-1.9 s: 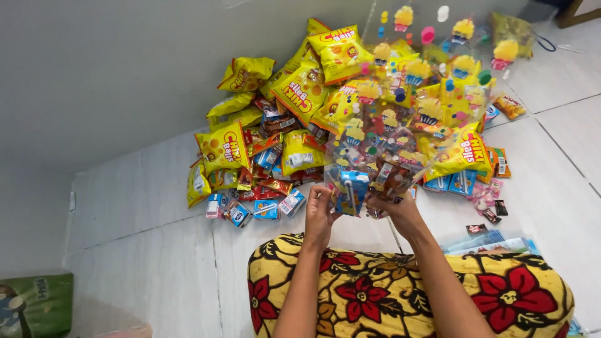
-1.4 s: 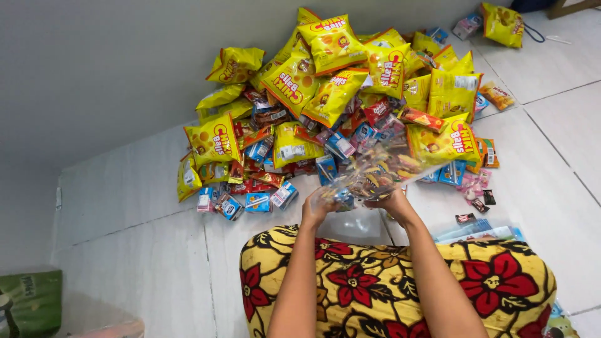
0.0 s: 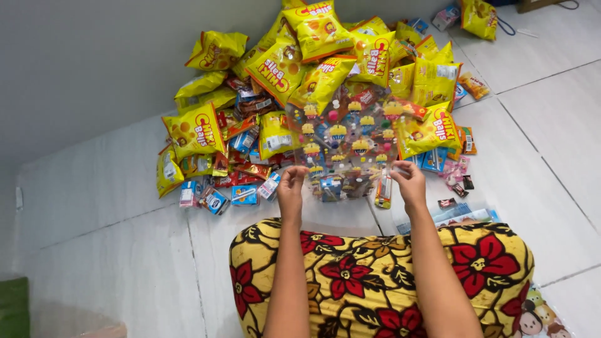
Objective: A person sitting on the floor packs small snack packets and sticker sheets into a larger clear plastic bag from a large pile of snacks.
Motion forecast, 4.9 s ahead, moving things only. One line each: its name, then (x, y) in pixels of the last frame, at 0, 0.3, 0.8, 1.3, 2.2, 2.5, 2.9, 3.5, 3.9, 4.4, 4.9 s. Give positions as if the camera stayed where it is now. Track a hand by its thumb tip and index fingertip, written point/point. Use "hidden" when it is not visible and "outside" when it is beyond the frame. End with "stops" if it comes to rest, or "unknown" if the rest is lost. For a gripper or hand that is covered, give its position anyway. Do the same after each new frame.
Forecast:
clear cupcake-print goodie bag: (344, 146) (348, 146) (362, 170) (372, 185) (373, 195) (370, 195) (366, 193) (364, 193) (361, 198) (354, 185) (355, 173)
yellow Chiki Balls snack bag: (428, 132) (431, 131) (426, 135) (456, 141) (512, 72) (472, 117) (453, 133) (448, 129) (415, 157) (366, 205) (358, 188)
left hand: (303, 168)/(305, 169) (317, 173)/(312, 167) (329, 170)/(319, 165) (331, 162)/(318, 141) (330, 169)/(342, 144) (331, 170)/(333, 142) (330, 178)/(315, 147) (312, 162)/(315, 167) (318, 166)/(315, 159) (303, 153)/(300, 154) (345, 212)/(338, 187)
right hand: (389, 172)/(394, 162) (432, 138)/(448, 131) (423, 140)/(462, 148) (464, 143)/(450, 134) (488, 91)/(529, 32) (443, 131)/(471, 79) (432, 142)/(449, 94) (430, 144)/(443, 101) (402, 160)/(415, 116) (416, 169)/(425, 118) (366, 191)/(368, 184)

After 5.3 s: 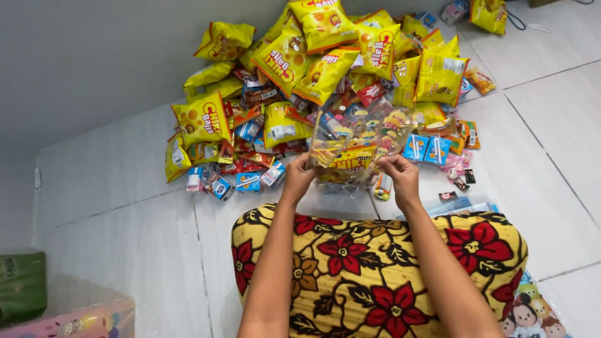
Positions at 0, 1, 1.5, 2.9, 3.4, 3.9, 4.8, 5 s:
clear cupcake-print goodie bag: (357, 143) (357, 137) (352, 136) outside outside outside outside outside
yellow Chiki Balls snack bag: (349, 160) (348, 164) (343, 164) (54, 205) outside outside outside outside
left hand: (332, 170)/(325, 159) (327, 158)/(322, 153) (323, 155)/(319, 149) outside outside outside (290, 221)/(283, 221) (321, 232)/(314, 239)
right hand: (380, 159)/(381, 160) (376, 159)/(378, 158) (373, 157)/(374, 151) (372, 176)/(368, 173) unknown

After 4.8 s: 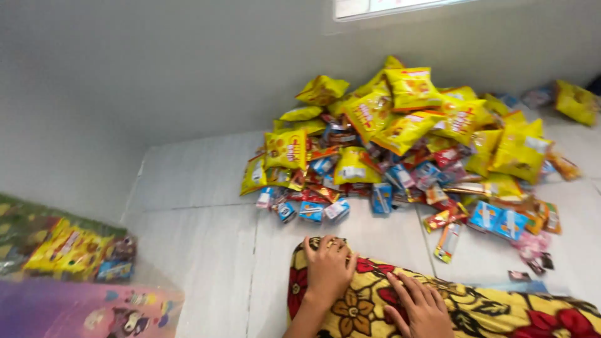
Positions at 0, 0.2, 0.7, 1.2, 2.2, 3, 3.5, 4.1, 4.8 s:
Disney Tsum Tsum plastic bag: outside outside outside outside outside outside (372, 242) (403, 222) (372, 215)
left hand: (357, 253)/(348, 252) (386, 273)/(376, 279) (350, 215)/(374, 196) (354, 227)/(356, 222) (371, 229)/(371, 225) (374, 231)/(375, 225) (360, 208)/(371, 208) (372, 236)/(362, 226) (343, 203)/(340, 201)
right hand: (387, 306)/(391, 274) (417, 313)/(427, 291) outside outside outside outside (407, 239)/(404, 240) (411, 242)/(414, 233) (433, 254)/(412, 246)

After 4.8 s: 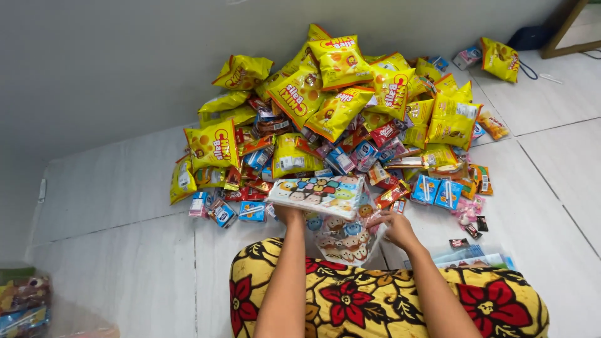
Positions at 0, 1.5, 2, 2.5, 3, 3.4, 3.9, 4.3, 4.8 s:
Disney Tsum Tsum plastic bag: (324, 207) (335, 171) (335, 176) (339, 182) (340, 180) (340, 177) (344, 171) stops
blue and pink milk carton: (425, 190) (425, 190) (425, 190) (425, 190) (425, 190) (429, 185) (422, 190) (393, 179) (348, 220)
left hand: (295, 194)/(292, 192) (338, 221)/(336, 208) (339, 227)/(338, 224) (336, 227)/(337, 233) (321, 231)/(327, 225) (322, 231)/(331, 223) (319, 221)/(331, 204) (321, 223)/(334, 205) (322, 221)/(337, 205)
right hand: (390, 232)/(370, 227) (367, 221)/(368, 221) (366, 227)/(365, 223) (369, 226)/(368, 224) (361, 223)/(361, 220) (409, 202)/(421, 186) (417, 205)/(429, 178) (395, 186)/(387, 159) (352, 233)/(346, 214)

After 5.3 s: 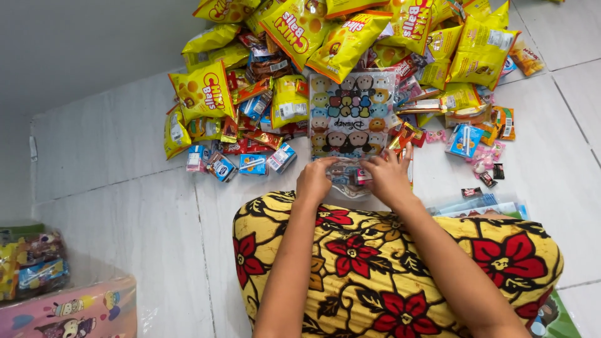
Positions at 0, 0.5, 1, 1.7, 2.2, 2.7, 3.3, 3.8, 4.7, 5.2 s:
long white and orange snack bar: (408, 164) (406, 163) (434, 134) (356, 182) (345, 176) (351, 175) hidden hidden hidden hidden
long red wafer packet: (402, 138) (402, 138) (402, 138) (402, 138) (402, 138) (402, 138) (429, 117) (356, 169) (350, 183) (347, 183)
small orange snack packet: hidden hidden hidden hidden hidden hidden hidden hidden (398, 128) (376, 141)
left hand: (325, 179)/(337, 163) (330, 178)/(346, 163) (336, 173)/(343, 160) (335, 170)/(339, 153) (335, 171)/(341, 155) (345, 180)/(350, 164) (347, 176)/(352, 174) (339, 174)/(340, 169) (350, 165)/(345, 169) (343, 174)/(339, 172)
right hand: (368, 183)/(361, 166) (396, 178)/(419, 164) (430, 143)/(436, 146) (361, 175)/(364, 167) (411, 147)/(417, 144) (434, 131)/(422, 128) (446, 123)/(445, 117) (361, 159)/(357, 153) (407, 128)/(405, 125) (393, 136)/(393, 133)

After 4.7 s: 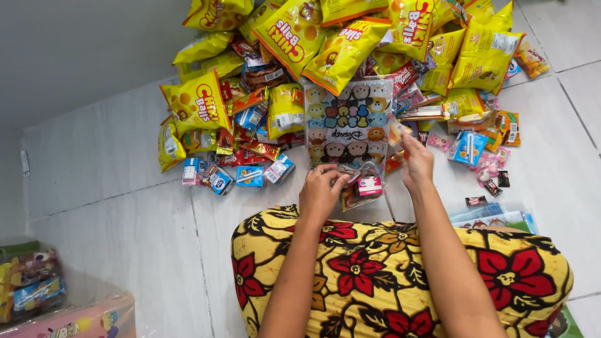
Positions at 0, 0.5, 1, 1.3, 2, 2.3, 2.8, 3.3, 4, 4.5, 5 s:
long red wafer packet: (349, 195) (346, 194) (344, 197) (344, 189) (344, 171) (343, 170) (348, 181) (346, 176) (343, 170) stops
small orange snack packet: (397, 134) (375, 154) (347, 173) (350, 169) (349, 166) hidden hidden hidden hidden hidden hidden
small pink candy packet: (439, 142) (439, 142) (439, 142) (439, 142) (439, 142) (439, 142) (439, 142) (439, 142) (440, 141) (437, 150) (359, 171)
left hand: (348, 177)/(343, 181) (342, 186)/(337, 184) (346, 187)/(336, 176) (344, 176)/(338, 172) (343, 163)/(347, 151) (340, 165)/(336, 158) (335, 170)/(329, 171) (335, 179)/(328, 179) (339, 186)/(333, 178) (336, 184)/(334, 179) (325, 178)/(335, 175)
right hand: (407, 134)/(405, 131) (392, 148)/(393, 145) (360, 169)/(351, 158) (333, 209)/(344, 194) (336, 191)/(351, 170) (336, 179)/(348, 163) (355, 170)/(352, 168) (343, 180)/(348, 168) (424, 154)/(422, 141) (431, 160)/(436, 153) (361, 185)/(355, 177)

